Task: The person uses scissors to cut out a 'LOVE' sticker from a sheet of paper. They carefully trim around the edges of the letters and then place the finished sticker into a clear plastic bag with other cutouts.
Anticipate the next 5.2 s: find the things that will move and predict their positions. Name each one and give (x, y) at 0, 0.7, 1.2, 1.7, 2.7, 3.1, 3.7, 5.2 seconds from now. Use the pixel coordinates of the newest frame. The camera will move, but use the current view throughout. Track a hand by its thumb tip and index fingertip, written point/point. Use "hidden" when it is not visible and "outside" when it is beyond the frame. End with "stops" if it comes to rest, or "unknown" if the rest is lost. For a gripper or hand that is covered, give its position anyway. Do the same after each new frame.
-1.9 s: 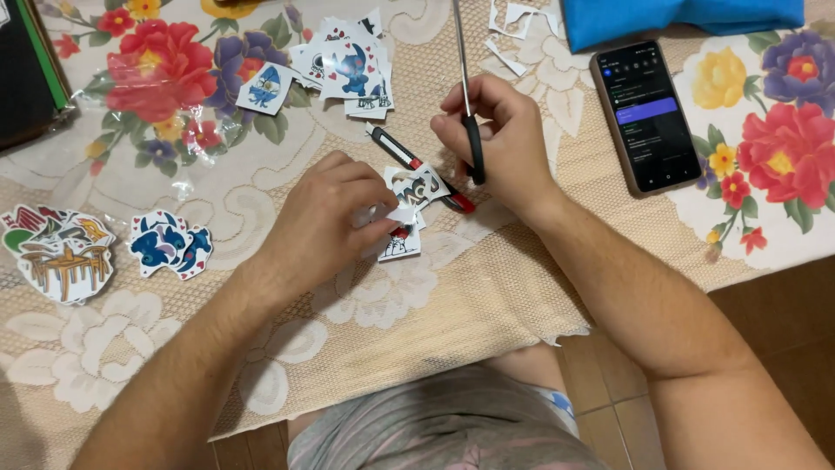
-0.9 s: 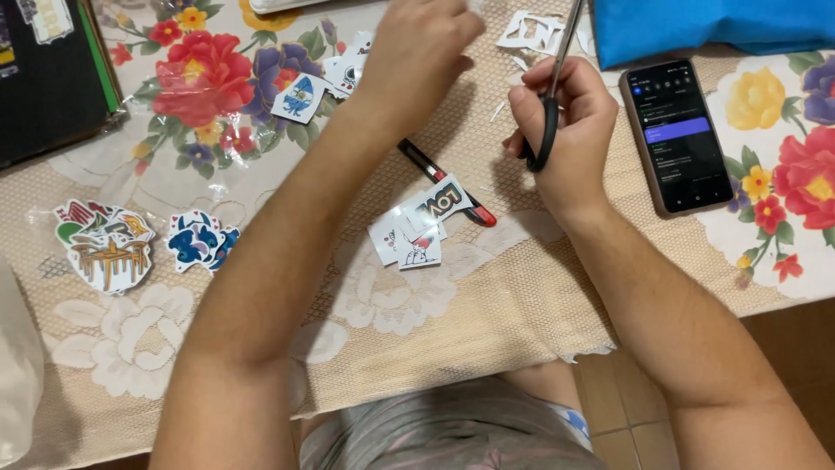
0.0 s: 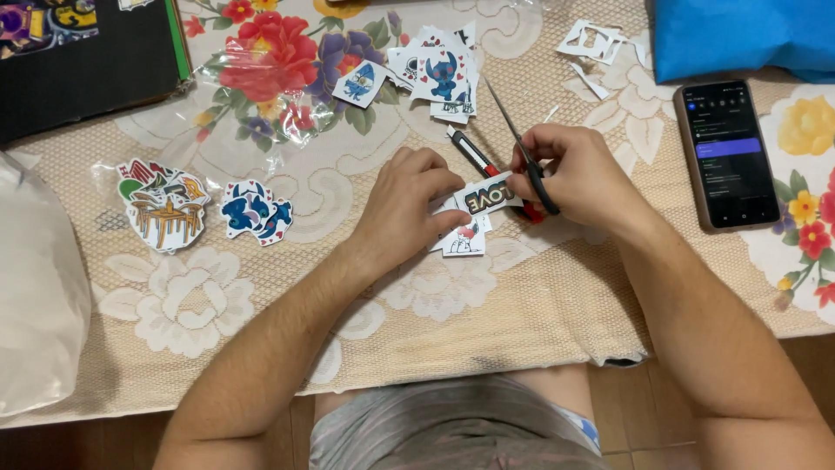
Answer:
black-handled scissors: (522, 149) (506, 163) (503, 173) (513, 177) (487, 212) stops
LOVE sticker: (487, 196) (461, 168) (426, 137) (464, 178) (435, 163) stops
left hand: (471, 218)/(463, 189) (461, 177)/(457, 164) (429, 149)/(426, 141) (476, 188)/(470, 178) (454, 169)/(434, 203) (454, 169)/(424, 207) (453, 171)/(433, 202) (452, 173)/(441, 153)
right hand: (508, 183)/(515, 165) (470, 207)/(493, 187) (489, 205)/(499, 193) (474, 207)/(494, 195) (452, 254)/(482, 251) (449, 255)/(483, 255) (450, 255)/(486, 256) (467, 250)/(489, 261)

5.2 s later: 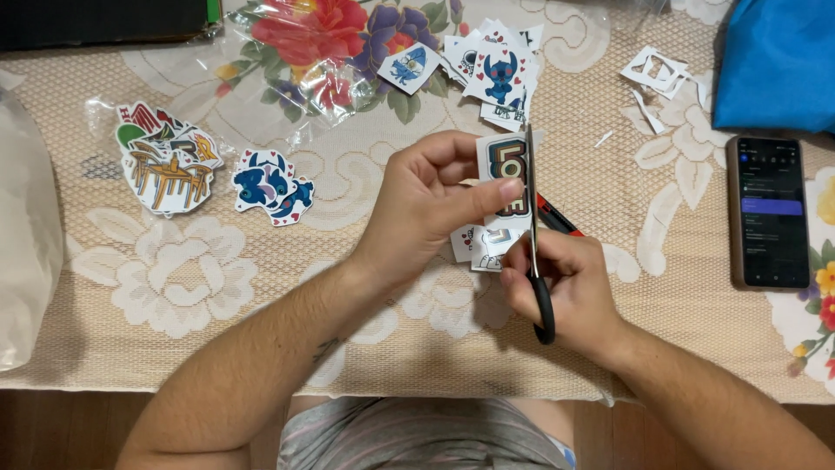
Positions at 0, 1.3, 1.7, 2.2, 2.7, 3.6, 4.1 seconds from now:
black-handled scissors: (534, 232) (544, 243) (547, 243) (545, 245) (545, 252) stops
LOVE sticker: (508, 175) (522, 216) (528, 218) (523, 219) (520, 229) (510, 238) (510, 239)
left hand: (516, 190)/(504, 165) (521, 193)/(507, 210) (522, 197)/(511, 211) (519, 195)/(509, 206) (521, 207)/(507, 216) (517, 214)/(498, 225) (519, 213)/(498, 224)
right hand: (501, 271)/(524, 287) (511, 275)/(509, 270) (514, 273)/(519, 275) (512, 273)/(510, 269) (511, 276)/(509, 273) (514, 291)/(533, 295) (516, 289)/(533, 295)

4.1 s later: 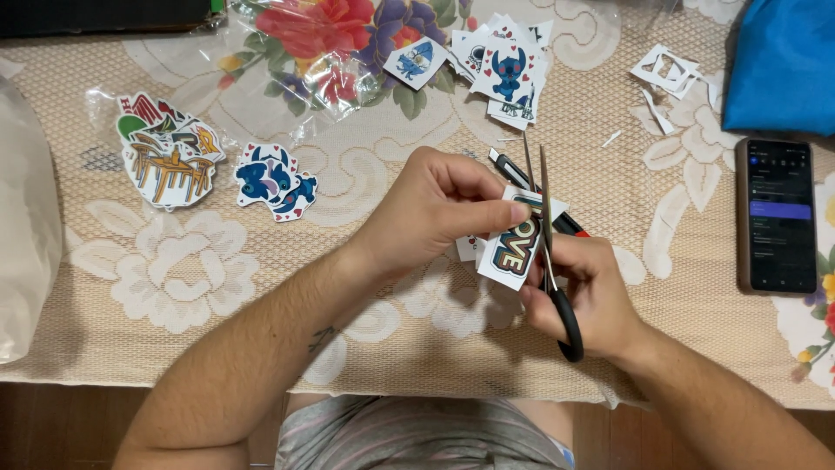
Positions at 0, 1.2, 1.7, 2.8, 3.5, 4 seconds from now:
black-handled scissors: (545, 252) (571, 237) (569, 234) (560, 237) (548, 243) (554, 232)
LOVE sticker: (518, 239) (558, 237) (548, 233) (525, 222) (499, 213) (509, 191)
left hand: (527, 213)/(506, 224) (547, 227)/(549, 233) (538, 215)/(538, 214) (527, 198)/(526, 191) (517, 182)/(514, 174) (534, 199)/(534, 198)
right hand: (522, 290)/(538, 297) (529, 273)/(531, 275) (537, 274)/(548, 282) (522, 274)/(550, 289) (515, 280)/(537, 296) (517, 268)/(538, 287)

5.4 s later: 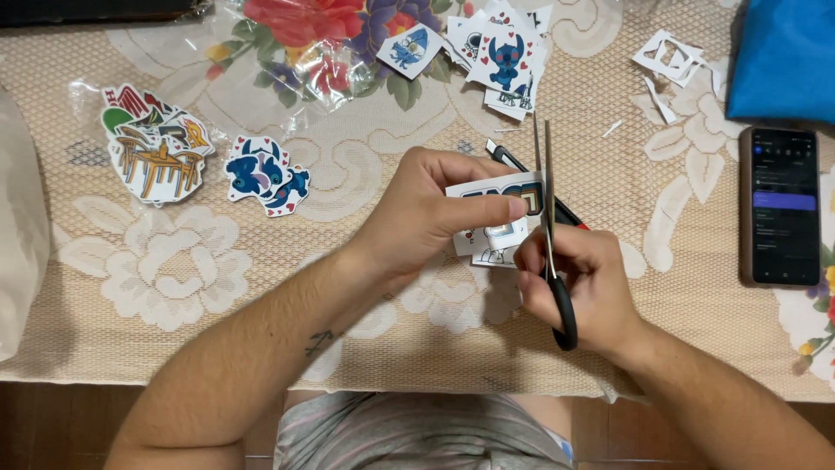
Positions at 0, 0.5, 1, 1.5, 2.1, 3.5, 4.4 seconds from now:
black-handled scissors: (548, 235) (546, 235) (552, 227) (560, 222) (560, 223) (536, 234) (538, 233)
LOVE sticker: (496, 198) (495, 196) (513, 184) (519, 198) (517, 191) (505, 164) (509, 177)
left hand: (527, 207)/(523, 198) (526, 207)/(523, 195) (527, 193)/(510, 213) (532, 207)/(534, 196) (529, 200)/(519, 210) (508, 168)/(504, 176) (517, 183)/(506, 191)
right hand: (518, 275)/(539, 284) (517, 272)/(537, 286) (516, 260)/(541, 274) (519, 254)/(550, 270) (524, 259)/(549, 273) (510, 276)/(531, 288) (512, 278)/(535, 287)

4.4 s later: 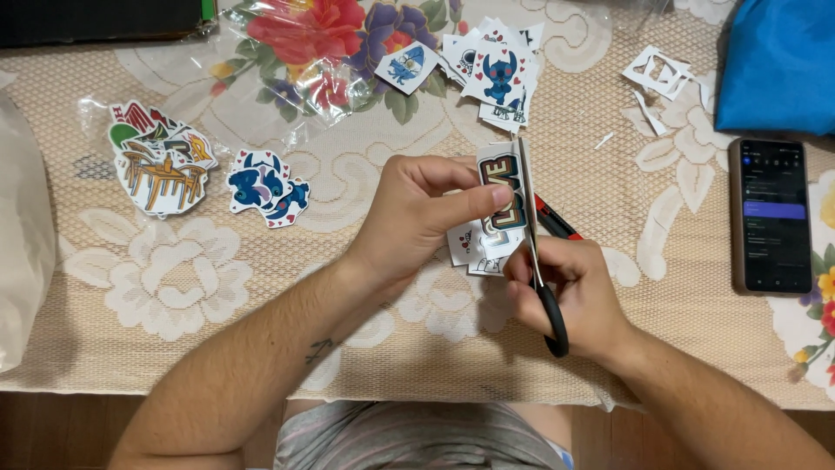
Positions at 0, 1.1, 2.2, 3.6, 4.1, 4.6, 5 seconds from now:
black-handled scissors: (532, 243) (548, 238) (508, 227) (557, 181) (523, 216) (535, 226) (534, 226)
LOVE sticker: (502, 189) (520, 193) (453, 129) (508, 192) (495, 156) (510, 175) (511, 177)
left hand: (510, 194)/(500, 202) (526, 212)/(521, 224) (466, 139)/(451, 142) (508, 197)/(500, 187) (494, 166)/(490, 172) (511, 182)/(505, 189) (510, 185)/(505, 190)
right hand: (508, 287)/(530, 296) (511, 266)/(536, 283) (535, 241)/(539, 237) (508, 204)/(533, 194) (483, 274)/(500, 244) (492, 262)/(512, 258) (492, 260)/(512, 259)

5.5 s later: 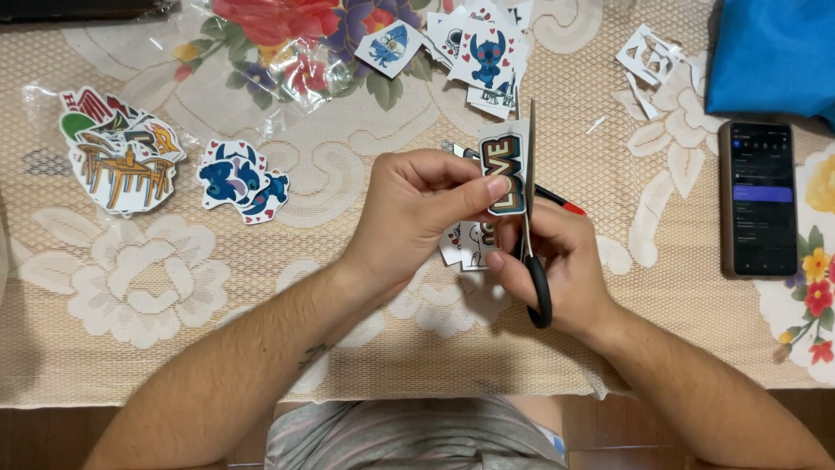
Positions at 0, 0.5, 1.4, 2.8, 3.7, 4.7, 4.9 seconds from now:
black-handled scissors: (527, 219) (530, 224) (533, 237) (524, 237) (544, 233) stops
LOVE sticker: (505, 172) (508, 179) (512, 193) (508, 208) (520, 207) (523, 202) (521, 200)
left hand: (504, 185)/(499, 186) (508, 193)/(502, 189) (509, 210)/(504, 199) (485, 226)/(488, 203) (509, 214)/(511, 195) (507, 207)/(509, 191) (504, 203)/(502, 190)
right hand: (484, 253)/(505, 250) (488, 253)/(508, 252) (495, 270)/(514, 269) (502, 290)/(517, 281) (508, 281)/(520, 277) (508, 266)/(525, 270) (507, 271)/(524, 275)

